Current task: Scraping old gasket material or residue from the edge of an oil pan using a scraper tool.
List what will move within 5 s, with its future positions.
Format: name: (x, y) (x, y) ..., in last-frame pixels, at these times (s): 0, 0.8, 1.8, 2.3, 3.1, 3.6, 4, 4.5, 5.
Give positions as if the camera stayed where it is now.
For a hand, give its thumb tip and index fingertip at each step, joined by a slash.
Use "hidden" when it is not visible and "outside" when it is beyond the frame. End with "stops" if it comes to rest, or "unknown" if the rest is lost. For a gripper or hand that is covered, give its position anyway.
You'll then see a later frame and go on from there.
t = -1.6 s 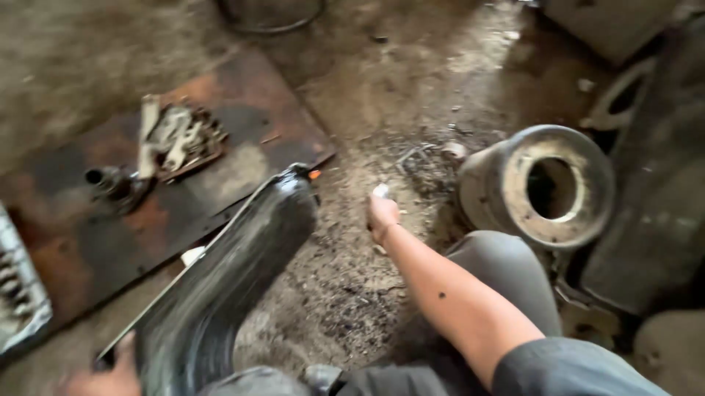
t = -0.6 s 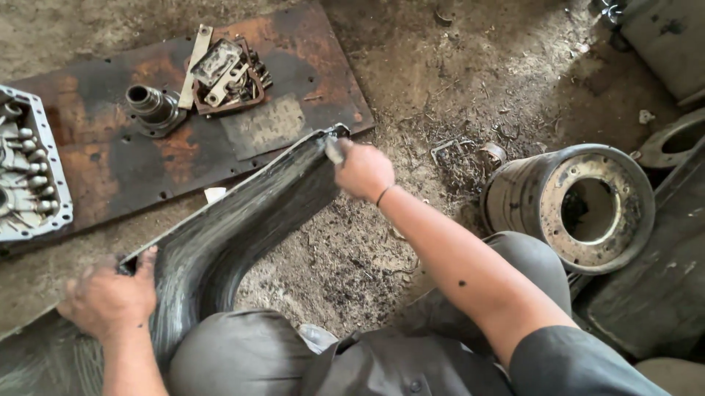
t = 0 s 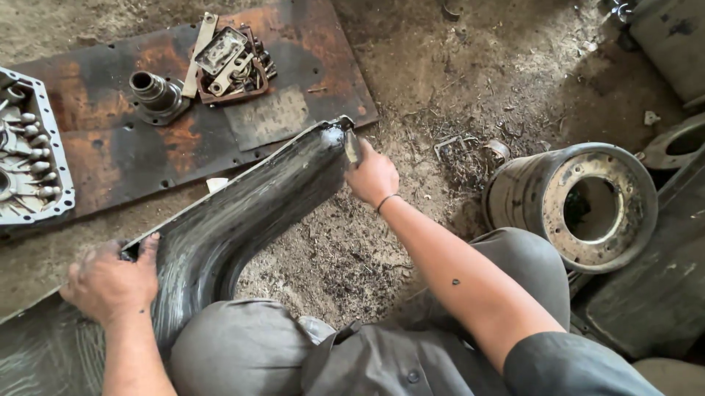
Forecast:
dark metal oil pan: (176, 270) (174, 266) hidden hidden (209, 240) (191, 250) (196, 257) (162, 262) (172, 263)
flat metal scraper blade: (352, 148) (343, 151) (369, 183) (354, 192) (322, 211) (371, 177) (394, 174) (358, 193) (368, 179)
small dirty rag: hidden hidden hidden hidden (234, 177) (229, 172) (214, 190) (212, 194) (221, 194)
right hand: (350, 166)/(354, 139) (345, 174)/(354, 141) (362, 198)/(377, 186) unknown

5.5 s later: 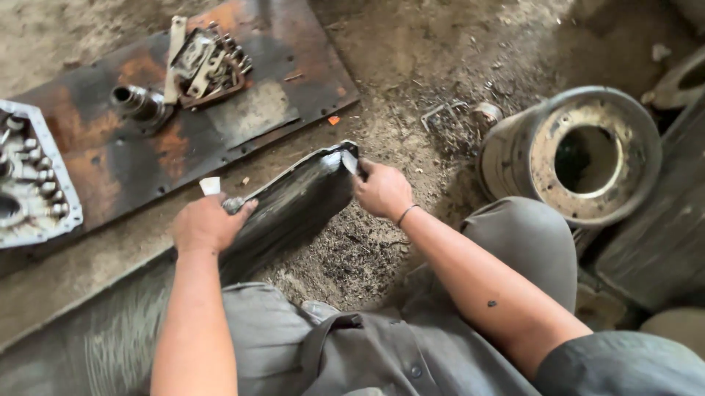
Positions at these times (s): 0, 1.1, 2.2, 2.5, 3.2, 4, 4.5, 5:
dark metal oil pan: (171, 288) (153, 307) (163, 311) (154, 315) (156, 320) (166, 334) (167, 331) (159, 328)
flat metal scraper blade: (351, 165) (344, 172) (311, 204) (354, 180) (339, 179) (345, 192) (344, 191) (338, 190)
small dirty rag: (232, 205) (236, 206) (236, 205) (233, 209) (232, 185) (260, 206) (270, 211) (267, 208)
left hand: (254, 205)/(228, 206) (259, 208)/(228, 202) (253, 202)/(230, 207) (254, 207)/(228, 206) (250, 177)/(251, 189) (273, 200)/(250, 187) (286, 215)/(264, 221) (286, 208)/(260, 225)
right hand: (355, 176)/(360, 166) (350, 186)/(353, 162) (326, 211)/(320, 188) (358, 195)/(360, 174) (344, 202)/(342, 189) (357, 209)/(349, 186) (350, 201)/(350, 190) (346, 205)/(348, 193)

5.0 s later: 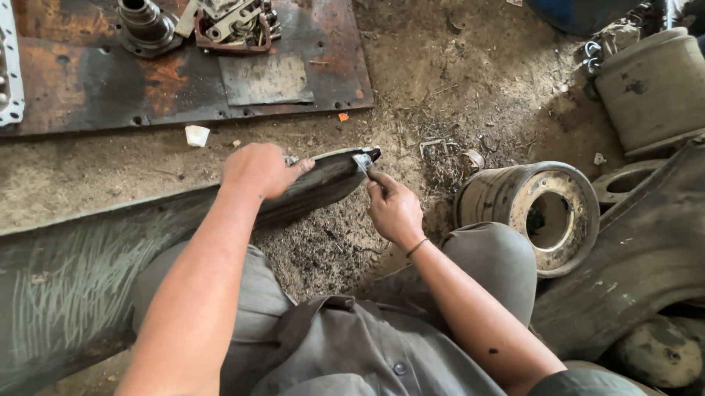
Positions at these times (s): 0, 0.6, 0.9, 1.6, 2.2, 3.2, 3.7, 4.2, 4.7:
dark metal oil pan: (134, 253) (137, 249) (137, 248) (143, 245) (143, 252) (158, 246) stops
flat metal scraper blade: (367, 167) (362, 170) (367, 167) (365, 173) (368, 184) (383, 171) stops
small dirty rag: (291, 161) (289, 162) (287, 160) hidden hidden (318, 156) stops
left hand: (313, 167)/(274, 175) (314, 171)/(275, 173) (316, 174)/(275, 171) (361, 168)/(320, 164) (361, 158)/(317, 166) (340, 163)/(311, 170) (341, 160)/(308, 168) (342, 156)/(307, 168) (344, 153)/(311, 167)
right hand: (372, 183)/(372, 173) (369, 184)/(367, 173) (372, 180)/(372, 172) (371, 181)/(369, 172) (378, 188)/(378, 190) (390, 182)/(387, 182) stops

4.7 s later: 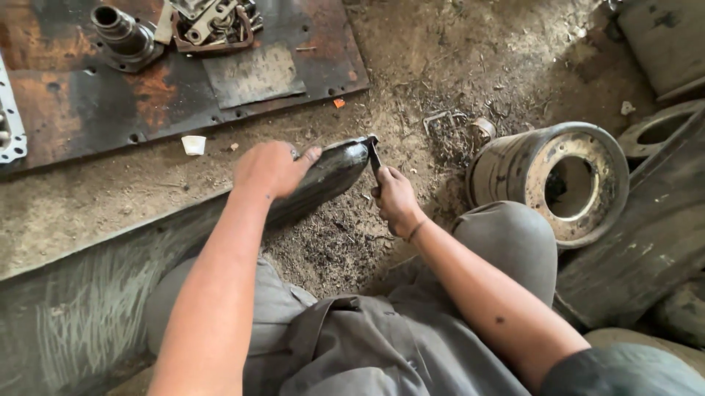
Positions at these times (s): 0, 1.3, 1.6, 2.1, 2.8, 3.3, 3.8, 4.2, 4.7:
dark metal oil pan: (143, 270) (146, 266) (144, 265) (144, 259) (151, 257) (141, 257) (155, 255) (157, 254) (149, 256)
flat metal scraper blade: (374, 158) (370, 174) (374, 161) (378, 177) (378, 161) (376, 161) (370, 161) (372, 163) (362, 162)
right hand: (381, 168)/(375, 173) (377, 177)/(371, 184) (380, 170)/(374, 177) (382, 179)/(372, 180) (378, 176)/(371, 174) (376, 174)/(370, 173) (370, 175)/(366, 175) (372, 176)/(371, 174) (364, 181)/(369, 180)

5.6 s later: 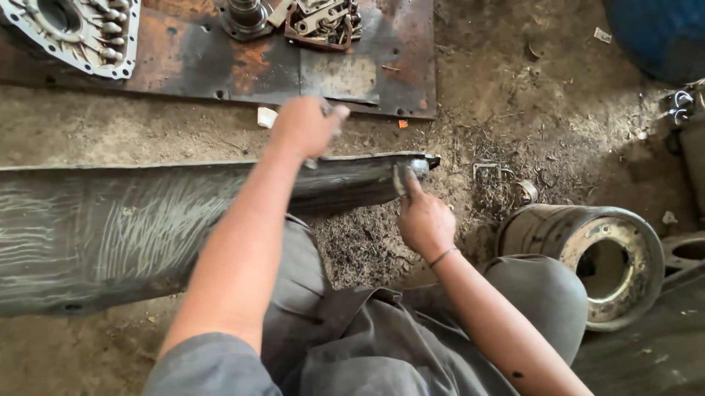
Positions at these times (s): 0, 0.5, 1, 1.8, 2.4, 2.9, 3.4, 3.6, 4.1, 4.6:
flat metal scraper blade: (400, 181) (396, 175) (391, 176) (389, 187) (396, 179) (392, 179) (382, 181) (369, 185) (361, 183) (372, 181)
small dirty rag: (326, 110) (294, 129) (296, 130) (293, 132) (286, 131) (284, 132) (282, 130) (282, 132) (288, 131) (281, 110)
left hand: (348, 115)/(332, 133) (311, 139)/(288, 140) (310, 140)/(287, 148) (306, 140)/(285, 148) (303, 141)/(279, 148) (302, 141)/(279, 146) (301, 139)/(279, 146) (301, 140)/(278, 147) (305, 138)/(279, 146) (290, 89)/(288, 111)
right hand: (405, 199)/(407, 167) (404, 192)/(403, 163) (404, 190)/(401, 164) (396, 205)/(400, 177) (396, 197)/(404, 197) (395, 195)/(403, 194) (389, 196)/(396, 196) (378, 200)/(384, 198) (359, 201)/(369, 198) (369, 193)/(368, 195)

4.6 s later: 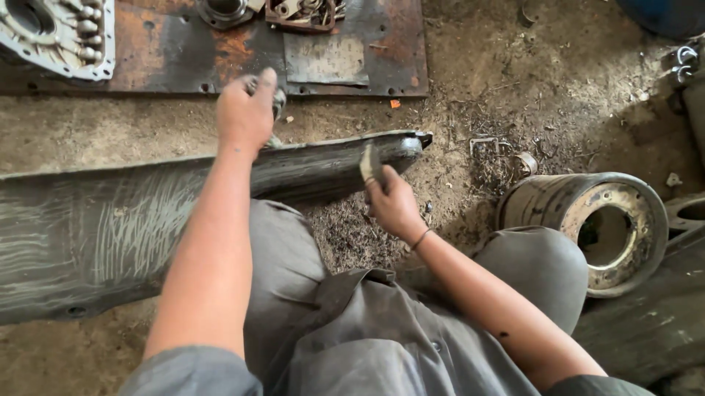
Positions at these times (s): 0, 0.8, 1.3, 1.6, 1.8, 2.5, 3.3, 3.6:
dark metal oil pan: (185, 215) (185, 215) (198, 202) (198, 200) (200, 199) (197, 196) (191, 198) (191, 199)
flat metal scraper blade: (370, 167) (393, 163) (436, 122) (426, 120) (427, 117) (441, 105) (419, 117) (404, 111)
small dirty rag: (271, 99) (305, 102) (321, 132) (321, 130) (323, 131) (322, 130) (318, 132) (317, 133)
left hand: (278, 76)/(278, 100) (317, 94)/(304, 84) (338, 148)/(318, 126) (336, 145)/(316, 133) (336, 144)/(317, 129) stops
right hand: (367, 180)/(367, 182) (392, 181)/(389, 181) (440, 135)/(447, 111) (434, 131)/(431, 105) (433, 129)/(435, 102) (440, 118)/(443, 97) (429, 124)/(426, 103) (409, 122)/(405, 104)

